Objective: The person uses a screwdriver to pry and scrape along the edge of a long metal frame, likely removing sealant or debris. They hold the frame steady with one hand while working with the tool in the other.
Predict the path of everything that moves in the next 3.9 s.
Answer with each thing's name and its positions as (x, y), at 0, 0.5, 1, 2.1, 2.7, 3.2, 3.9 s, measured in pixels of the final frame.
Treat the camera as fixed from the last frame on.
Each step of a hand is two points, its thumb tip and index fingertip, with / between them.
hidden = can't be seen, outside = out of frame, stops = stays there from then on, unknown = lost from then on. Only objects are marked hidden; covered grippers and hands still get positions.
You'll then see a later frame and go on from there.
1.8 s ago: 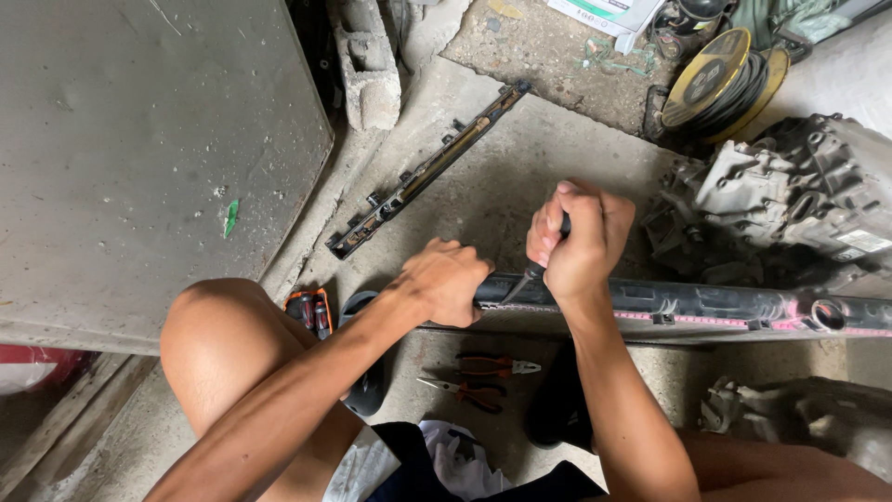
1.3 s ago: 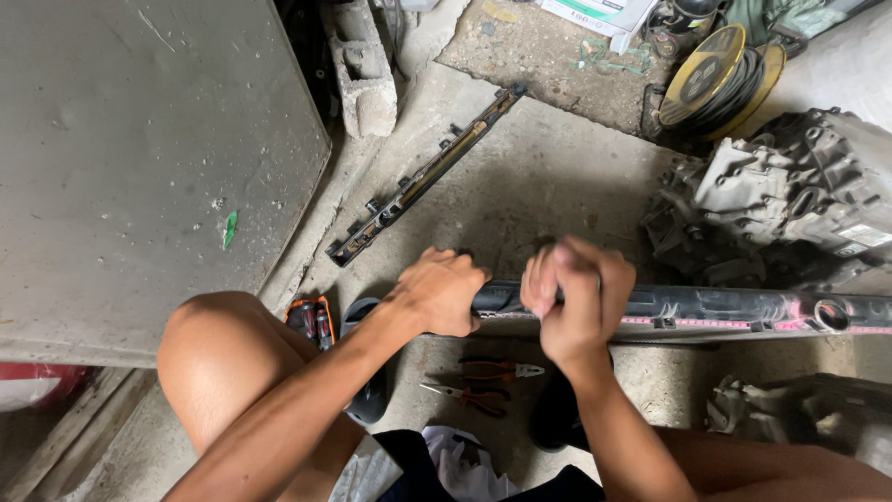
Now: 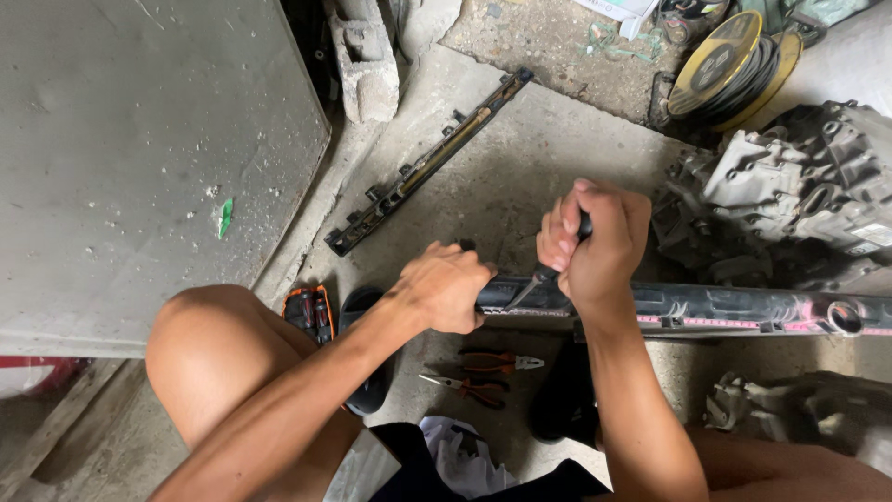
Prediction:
black-handled screwdriver: (546, 269) (550, 283) (542, 271) (539, 263) (535, 282) (532, 269) (540, 289)
left hand: (471, 318)/(480, 286) (472, 318)/(480, 284) (474, 319)/(482, 288) (470, 315)/(481, 285) (470, 317)/(480, 287) (471, 316)/(481, 284) (486, 272)/(477, 262)
right hand: (586, 185)/(577, 232) (601, 213)/(586, 261) (581, 187)/(575, 232) (581, 173)/(575, 217) (572, 213)/(563, 258) (568, 192)/(561, 235) (598, 232)/(580, 283)

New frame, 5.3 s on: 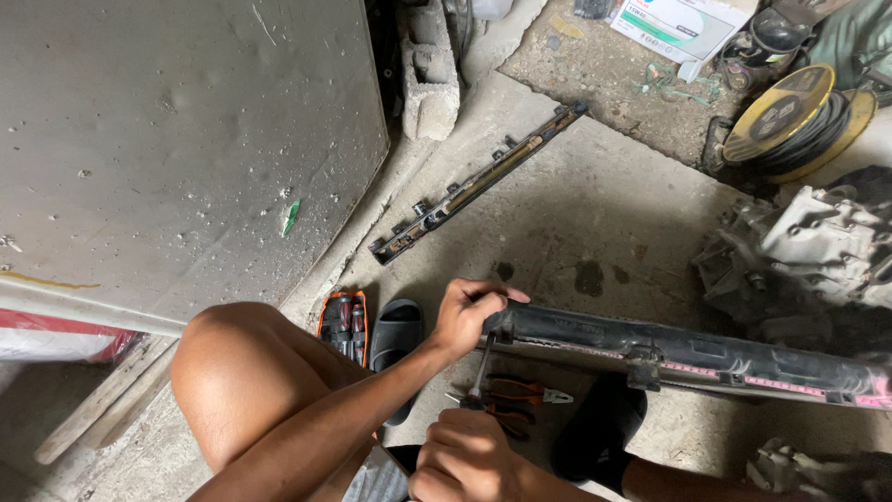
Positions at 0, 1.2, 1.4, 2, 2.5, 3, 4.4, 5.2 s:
black-handled screwdriver: (472, 402) (551, 347) (509, 398) hidden hidden (611, 377) (598, 344) (597, 339)
car radiator with black tank and pink stains: (711, 363) (717, 361) (710, 363) (685, 353) (708, 372) (742, 382) (726, 360) (727, 356)
left hand: (500, 301)/(519, 301) (499, 303)/(515, 303) (495, 301)/(509, 301) (460, 284)/(470, 281) (451, 279)/(467, 280) (503, 277)/(508, 275) (548, 277)/(515, 267) (544, 268)/(518, 260)
right hand: (410, 495)/(434, 483) (557, 325)/(548, 363) (482, 405)/(493, 417) (404, 305)/(414, 332) (410, 339)/(416, 365) (670, 361)/(607, 389) (642, 326)/(597, 352) (638, 332)/(593, 351)

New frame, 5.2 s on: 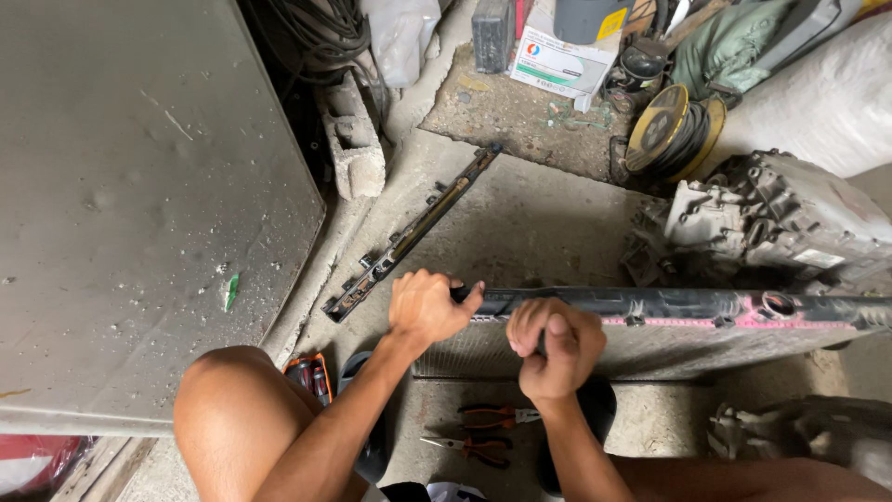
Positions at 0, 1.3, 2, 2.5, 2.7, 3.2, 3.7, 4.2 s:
black-handled screwdriver: (530, 337) (518, 290) (521, 258) (543, 309) (542, 340) (551, 343) (545, 321) (554, 341)
car radiator with black tank and pink stains: (652, 330) (646, 312) (648, 317) (654, 326) (655, 325) (647, 328) (651, 324) (641, 325)
left hand: (483, 288)/(460, 287) (494, 265)/(451, 283) (494, 274)/(450, 293) (496, 317)/(453, 321) (478, 355)/(459, 318) (470, 377)/(466, 351) stops
right hand: (559, 322)/(532, 349) (528, 259)/(522, 293) (549, 187)/(539, 223) (572, 271)/(553, 313) (570, 318)/(552, 360) (596, 325)/(571, 372) (592, 279)/(570, 324) (607, 314)/(581, 354)

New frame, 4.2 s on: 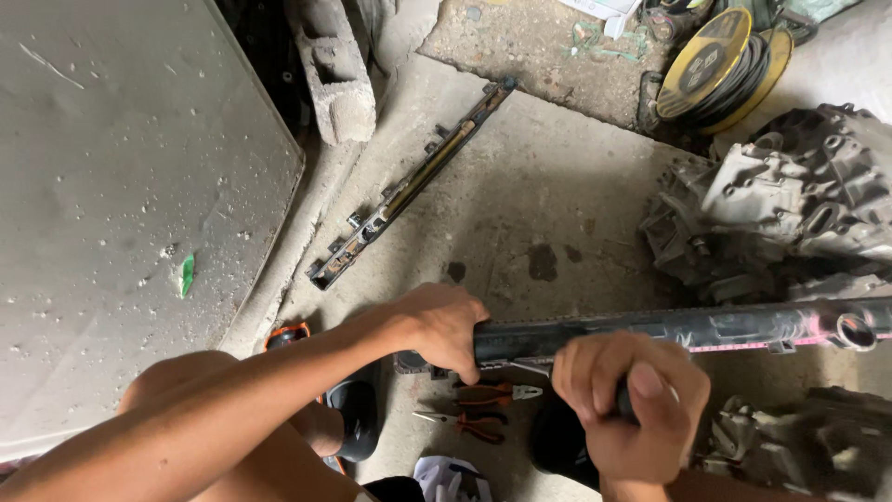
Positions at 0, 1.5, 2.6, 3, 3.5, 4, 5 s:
black-handled screwdriver: (571, 382) (560, 420) (547, 321) (585, 396) (582, 403) (580, 409) (558, 318)
right hand: (647, 365)/(603, 397) (636, 468)/(590, 474) (604, 233)/(579, 278) (695, 422)/(640, 444) (689, 447)/(630, 458) (693, 434)/(633, 476) (627, 231)/(601, 278)

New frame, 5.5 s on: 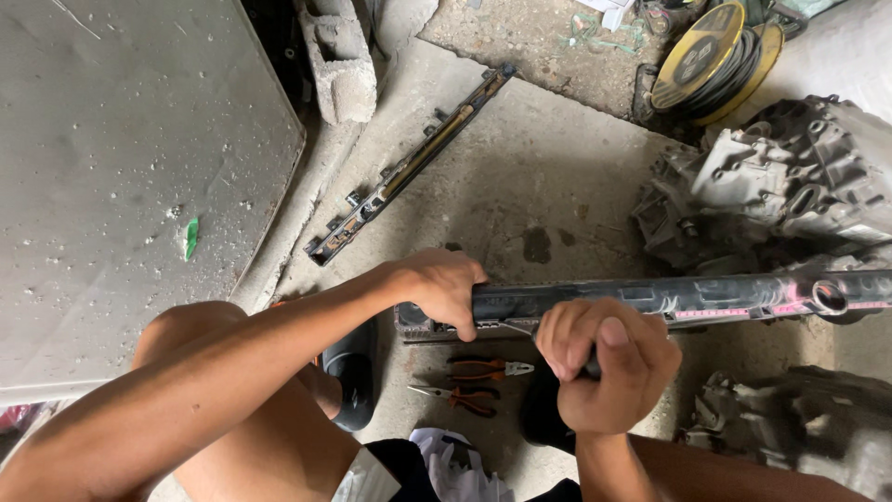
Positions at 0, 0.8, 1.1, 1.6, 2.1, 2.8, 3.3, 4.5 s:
black-handled screwdriver: (551, 342) (531, 274) (534, 298) (553, 310) (544, 275) (564, 341) (574, 332) (558, 327)
car radiator with black tank and pink stains: (652, 304) (652, 302) (655, 304) (665, 304) (658, 304) (656, 305) (663, 299) (671, 301)
left hand: (461, 338)/(466, 310) (462, 333)/(465, 303) (461, 342)/(463, 308) (488, 340)/(481, 292) (498, 337)/(486, 289) (498, 338)/(492, 288) (495, 339)/(488, 290) (509, 336)/(489, 286)
right hand: (613, 316)/(576, 360) (562, 175)/(547, 223) (565, 234)/(545, 287) (602, 251)/(575, 308) (583, 171)/(573, 230) (607, 344)/(566, 374) (658, 312)/(617, 351) (627, 292)/(589, 336)

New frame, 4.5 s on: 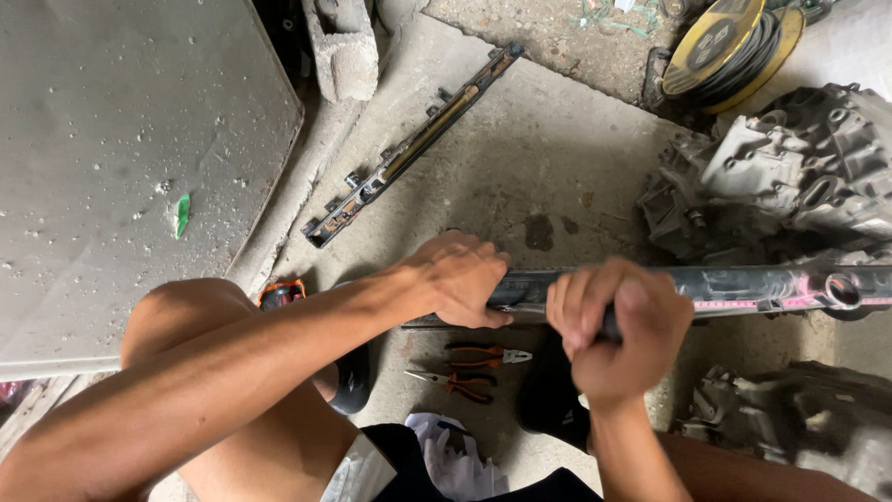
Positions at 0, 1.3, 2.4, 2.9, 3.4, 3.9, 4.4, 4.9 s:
black-handled screwdriver: (560, 317) (566, 309) (566, 264) (576, 340) (561, 278) (631, 327) (588, 345) (580, 352)
right hand: (635, 282)/(592, 327) (646, 259)/(603, 313) (631, 165)/(606, 225) (643, 355)/(604, 378) (593, 194)/(576, 248) (779, 329)/(705, 350) (679, 376)/(625, 393) (651, 396)/(607, 408)

